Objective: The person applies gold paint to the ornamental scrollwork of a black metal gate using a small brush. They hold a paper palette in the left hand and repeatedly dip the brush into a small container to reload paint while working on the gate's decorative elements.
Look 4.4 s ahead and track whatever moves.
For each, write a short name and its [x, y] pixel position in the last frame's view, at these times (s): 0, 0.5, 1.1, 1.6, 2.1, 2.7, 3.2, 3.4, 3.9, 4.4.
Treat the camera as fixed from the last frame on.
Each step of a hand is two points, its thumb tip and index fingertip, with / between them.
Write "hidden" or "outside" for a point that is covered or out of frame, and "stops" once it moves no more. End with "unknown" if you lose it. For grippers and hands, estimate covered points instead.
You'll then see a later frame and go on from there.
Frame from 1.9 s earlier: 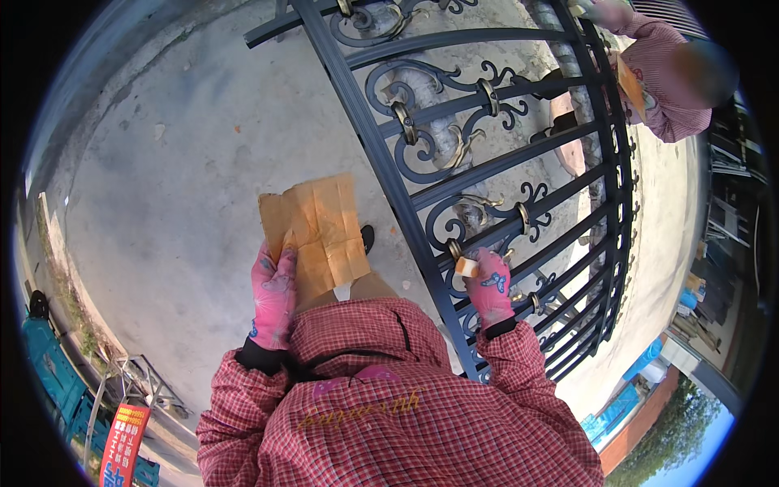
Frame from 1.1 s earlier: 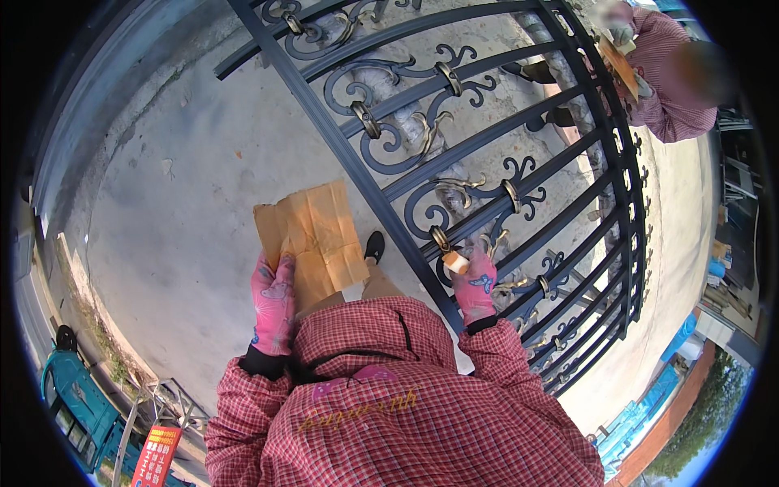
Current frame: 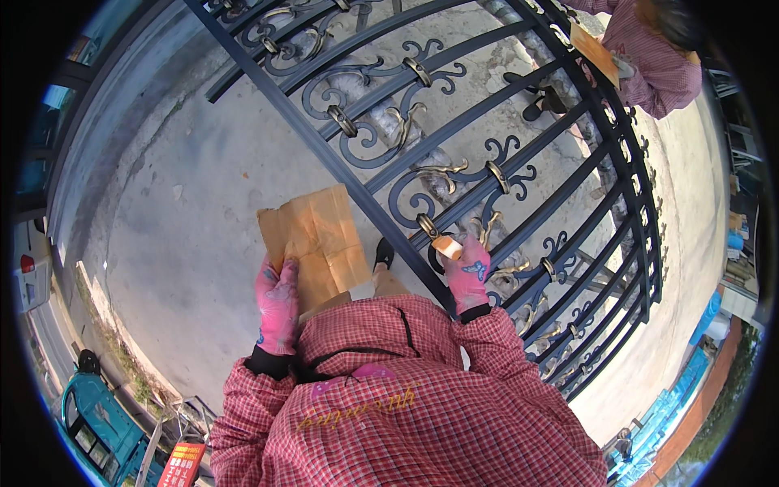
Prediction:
brown cardboard palette: [314, 245] [326, 222] [275, 186] [258, 211] [266, 212] stops
small paint-stained white sponge: [448, 247] [381, 216] [467, 180] [472, 162] [466, 167] [453, 166] [448, 170] [435, 180] [426, 190] [456, 174]
left hand: [291, 261]/[290, 241] [302, 233]/[308, 210] [249, 193]/[255, 177] [233, 226]/[235, 212] [240, 226]/[242, 212] stops
right hand: [442, 254]/[457, 244] [371, 230]/[386, 203] [457, 188]/[472, 174] [481, 166]/[478, 152] [477, 168]/[475, 154] [455, 171]/[461, 159] [450, 179]/[457, 166] [438, 186]/[445, 172] [430, 195]/[434, 177] [464, 179]/[465, 169]

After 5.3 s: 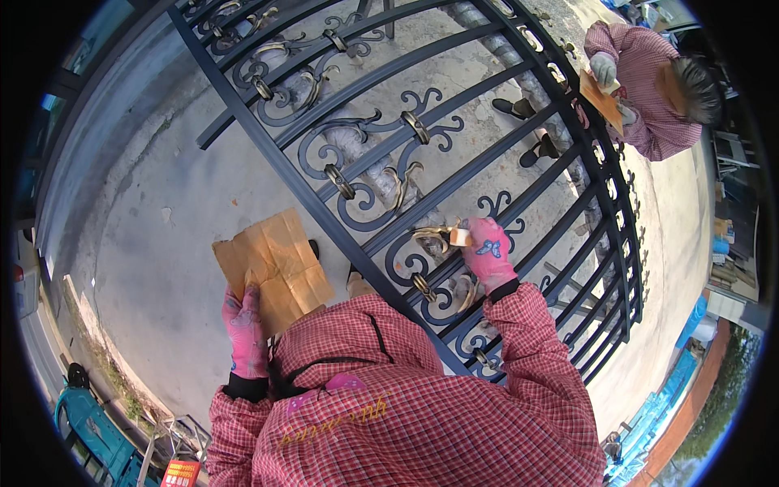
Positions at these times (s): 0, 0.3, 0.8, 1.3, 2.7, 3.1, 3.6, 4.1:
brown cardboard palette: [273, 268] [279, 266] [283, 263] [285, 259] [300, 255] [306, 251] [295, 216] [243, 183]
small paint-stained white sponge: [460, 237] [491, 223] [489, 223] [496, 237] [500, 250] [509, 249] [311, 212] [345, 191]
left hand: [250, 286]/[250, 270] [256, 282]/[254, 267] [259, 279]/[257, 263] [261, 276]/[260, 260] [273, 267]/[271, 250] [280, 264]/[278, 245] [269, 223]/[277, 205] [213, 187]/[223, 173]
right hand: [468, 241]/[469, 229] [494, 230]/[496, 213] [492, 228]/[497, 216] [500, 244]/[503, 231] [494, 254]/[506, 252] [504, 248]/[514, 243] [311, 230]/[315, 196] [347, 204]/[353, 176]

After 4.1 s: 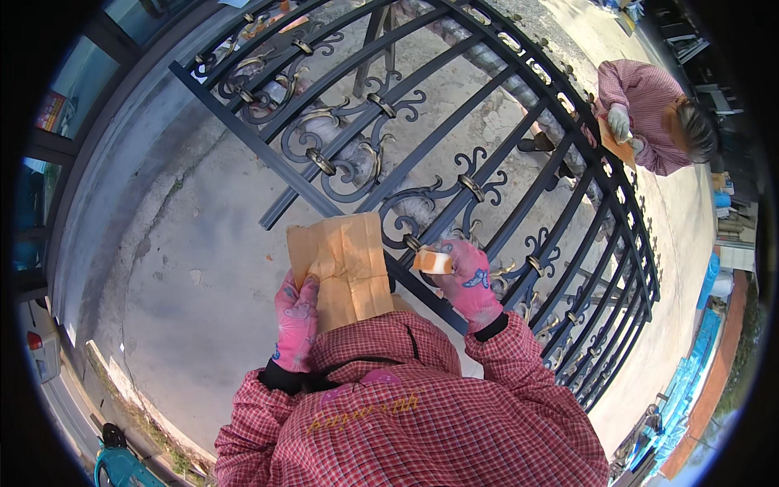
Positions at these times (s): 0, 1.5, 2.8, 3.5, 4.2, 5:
brown cardboard palette: [341, 269] [327, 298] [326, 303] [331, 304] [320, 260] [153, 216]
small paint-stained white sponge: [433, 262] [490, 219] [463, 251] [453, 239] [464, 236] hidden
left hand: [311, 277]/[314, 261] [306, 315]/[301, 302] [304, 321]/[300, 307] [310, 320]/[304, 304] [294, 271]/[295, 259] [129, 228]/[151, 221]
right hand: [435, 272]/[439, 249] [485, 228]/[493, 213] [469, 253]/[466, 248] [459, 243]/[459, 228] [460, 241]/[469, 226] [155, 202]/[160, 196]

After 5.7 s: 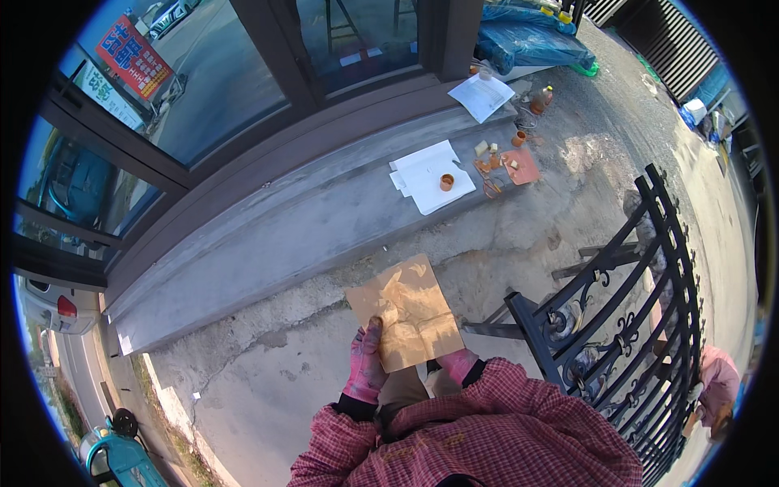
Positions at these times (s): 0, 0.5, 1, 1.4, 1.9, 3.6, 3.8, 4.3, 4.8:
brown cardboard palette: [404, 313] [383, 191] [403, 199] [414, 182] [428, 181] [429, 180] [428, 180] [412, 170] [420, 178]
small cup of gold paint: [447, 183] [447, 183] [445, 182] [451, 173] [444, 162] [447, 165] [449, 169] [448, 181] [449, 183]
left hand: [376, 319]/[389, 313] [365, 195]/[368, 196] [389, 201]/[390, 203] [401, 186]/[403, 185] [417, 183]/[418, 181] [418, 181]/[419, 178] [415, 180]/[416, 178] [401, 170]/[399, 170] [406, 179]/[406, 178]
right hand: [423, 327]/[422, 312] [444, 224]/[465, 218] [446, 202]/[461, 189] [453, 191]/[464, 181] [451, 180]/[458, 162] [456, 181]/[459, 163] [457, 185]/[460, 167] [444, 194]/[454, 182] [456, 213]/[470, 207]

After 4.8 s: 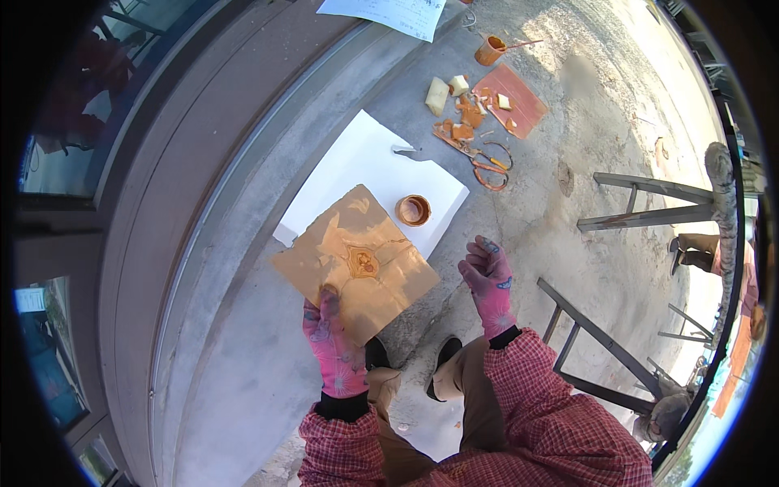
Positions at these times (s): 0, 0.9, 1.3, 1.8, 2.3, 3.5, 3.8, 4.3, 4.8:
brown cardboard palette: [355, 262] outside outside hidden hidden hidden hidden outside [673, 481]
left hand: [328, 292]/[325, 276] outside outside unknown
right hand: [457, 267]/[475, 237] outside/[634, 471] outside outside unknown

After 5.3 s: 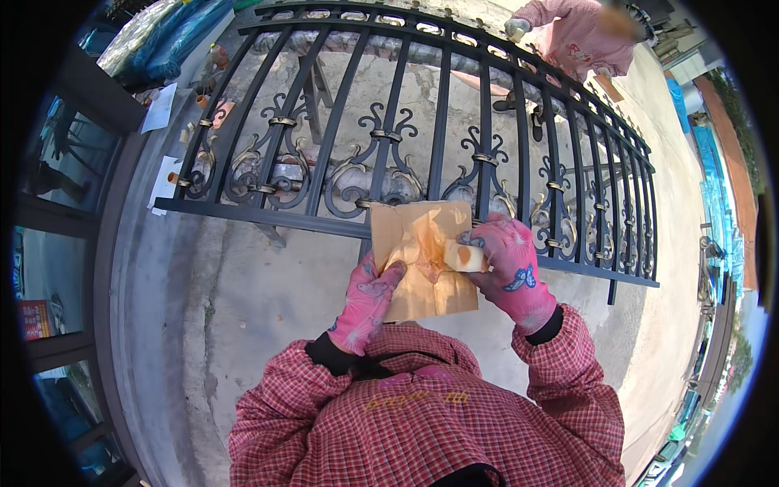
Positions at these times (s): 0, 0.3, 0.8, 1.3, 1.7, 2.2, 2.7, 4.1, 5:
brown cardboard palette: [424, 259] [425, 237] [436, 216] [388, 246] [381, 250] [382, 250] [385, 248] stops
small paint-stained white sponge: [463, 256] [456, 236] [478, 184] [465, 161] [459, 162] [458, 159] [456, 170] [452, 185] [455, 192]
left hand: [400, 264]/[405, 246] [404, 244]/[405, 228] [421, 231]/[409, 219] [380, 267]/[368, 260] [374, 273]/[361, 266] [377, 272]/[362, 266] [379, 269]/[367, 263] stops
right hand: [463, 267]/[467, 237] [460, 249]/[459, 217] [481, 193]/[474, 172] [469, 168]/[461, 154] [462, 169]/[452, 158] [463, 167]/[454, 154] [462, 175]/[453, 161] [455, 191]/[450, 176] [457, 198]/[455, 183]

